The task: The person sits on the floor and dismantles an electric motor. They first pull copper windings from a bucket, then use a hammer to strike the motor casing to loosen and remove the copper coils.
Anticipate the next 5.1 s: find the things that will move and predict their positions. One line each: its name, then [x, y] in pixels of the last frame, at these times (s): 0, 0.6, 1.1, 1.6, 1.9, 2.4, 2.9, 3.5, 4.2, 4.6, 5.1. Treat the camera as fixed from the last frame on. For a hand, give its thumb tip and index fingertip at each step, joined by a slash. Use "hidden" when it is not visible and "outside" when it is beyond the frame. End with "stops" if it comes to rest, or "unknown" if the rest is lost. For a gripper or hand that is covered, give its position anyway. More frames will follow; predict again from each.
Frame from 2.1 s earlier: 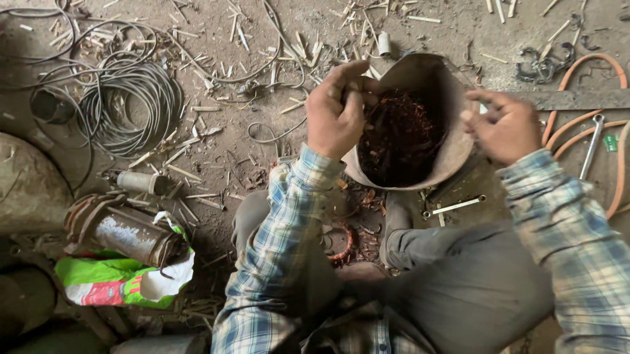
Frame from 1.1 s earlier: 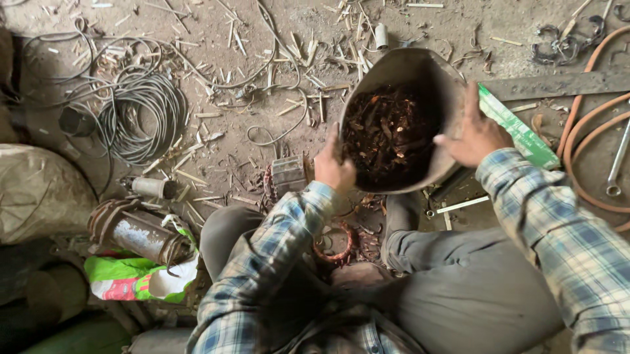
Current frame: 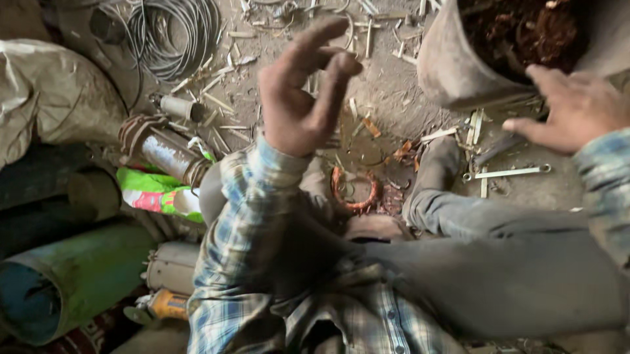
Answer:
left hand: [345, 53]/[343, 19] [234, 285]/[233, 278] outside outside/[226, 350] outside [193, 175]/[172, 148] [199, 62]/[178, 19] [270, 144]/[270, 115] [254, 142]/[249, 113] [223, 98]/[216, 72] [229, 107]/[222, 90]
right hand: [511, 126]/[542, 67] [526, 176]/[545, 140] [492, 271]/[509, 224] [443, 287]/[465, 269] [469, 236]/[485, 220] [359, 158]/[357, 149] [311, 116]/[312, 100] [310, 131]/[308, 131] [333, 141]/[339, 138] [306, 127]/[316, 120] [323, 125]/[331, 122]

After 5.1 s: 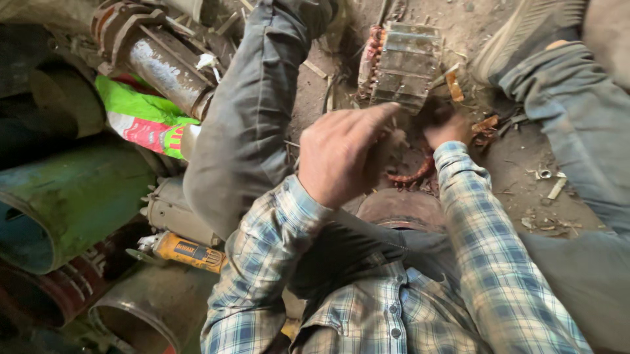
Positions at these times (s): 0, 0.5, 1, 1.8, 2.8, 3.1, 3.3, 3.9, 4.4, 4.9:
ring-shaped copper coil: [411, 167] [411, 167] [411, 167] [411, 167] [411, 167] [411, 167] [411, 167] [411, 167] [380, 159] [407, 181]
small bunch of copper wire scraps: hidden hidden hidden [593, 223] [512, 180] [515, 176] [514, 175] [610, 197] outside outside
left hand: [394, 136]/[391, 107] [389, 132]/[384, 112] [388, 112]/[380, 92] [361, 116]/[354, 125] [360, 115]/[354, 126] [382, 147]/[363, 144] [440, 179]/[432, 169] [465, 151]/[468, 131] [440, 196]/[436, 184] [449, 145]/[442, 140]
right hand: [426, 106]/[436, 102] [422, 104]/[427, 92] [403, 101]/[419, 90] [598, 202]/[601, 205] [521, 165]/[515, 155] [526, 162]/[521, 156] [527, 161]/[522, 155] outside/[621, 190] outside outside

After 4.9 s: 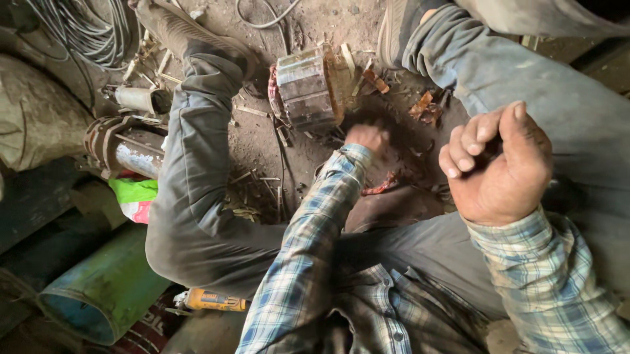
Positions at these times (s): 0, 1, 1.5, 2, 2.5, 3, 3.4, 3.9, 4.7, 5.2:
metal bucket of copper scrap: [546, 18] [546, 18] [546, 18] [546, 18] [546, 18] [546, 18] [546, 18] [546, 18] [546, 18] outside
small bunch of copper wire scraps: [487, 152] [460, 153] [526, 182] hidden hidden hidden hidden hidden hidden hidden
left hand: [386, 136]/[380, 132] [380, 147]/[379, 141] [359, 168]/[355, 163] [381, 171]/[371, 151] [386, 191]/[376, 176] [388, 280]/[378, 267] [368, 343]/[364, 328] outside [261, 289]/[240, 281] [295, 248]/[284, 231]
right hand: [526, 109]/[489, 145] [472, 107]/[460, 132] [566, 152]/[528, 179] [469, 141]/[459, 159] [561, 77]/outside [549, 103]/outside [534, 128]/outside [523, 197]/[606, 180] [459, 270]/[484, 258] outside

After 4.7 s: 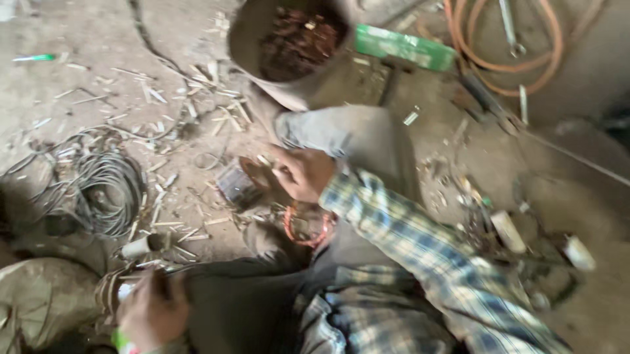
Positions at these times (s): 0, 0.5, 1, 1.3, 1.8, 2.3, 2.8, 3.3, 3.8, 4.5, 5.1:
metal bucket of copper scrap: [292, 49] [290, 26] [308, 16] [339, 21] outside stops
hammer: [390, 79] [390, 79] [390, 79] [390, 79] [390, 79] [386, 86] [395, 79] [431, 171] [471, 216] hidden hidden
left hand: [176, 270]/[158, 268] [177, 202]/[165, 190] [195, 172]/[181, 158] [194, 183]/[180, 170] [187, 190]/[170, 181] [188, 207]/[173, 202] [191, 209]/[176, 206] [179, 215]/[169, 207] [174, 263]/[164, 260] [200, 255]/[192, 251] [190, 224]/[179, 216]
right hand: [280, 172]/[269, 145] outside outside outside outside [362, 93]/[370, 81] [362, 92]/[373, 84] [399, 176]/[421, 151] [465, 236]/[486, 219] [468, 214]/[473, 208] [427, 160]/[432, 168]

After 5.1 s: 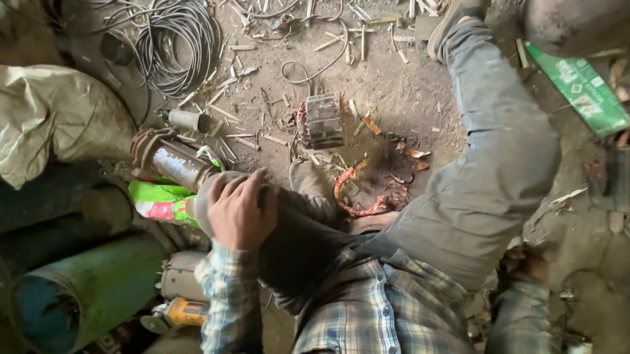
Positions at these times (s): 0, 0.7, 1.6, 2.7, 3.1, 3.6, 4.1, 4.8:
hammer: hidden [468, 59] [374, 105] [372, 112] [376, 112] [410, 106] [421, 95] [387, 122]
left hand: [272, 185]/[264, 170] [301, 83]/[278, 93] [304, 81]/[298, 94] [302, 82]/[291, 91] [300, 86]/[290, 96] [301, 88]/[289, 96] [301, 88]/[285, 97] [298, 93]/[283, 97]
right hand: [524, 232]/[524, 243] [438, 86]/[458, 70] [360, 108]/[371, 91] [357, 119]/[365, 104] [380, 102]/[385, 107] [395, 102]/[408, 106] [403, 94]/[417, 91] [374, 122]/[384, 117]

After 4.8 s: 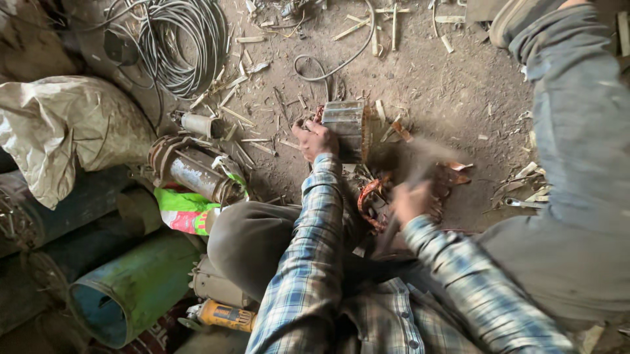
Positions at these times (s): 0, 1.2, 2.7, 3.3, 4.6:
hammer: [415, 177] [415, 169] [414, 134] [426, 112] [466, 106]
left hand: [309, 119]/[293, 120] [311, 117]/[313, 125] [303, 120]/[305, 126] stops
right hand: [399, 168]/[412, 160] [408, 149]/[426, 140] [399, 126]/[417, 108] [408, 103]/[426, 87] [440, 100]/[480, 87]

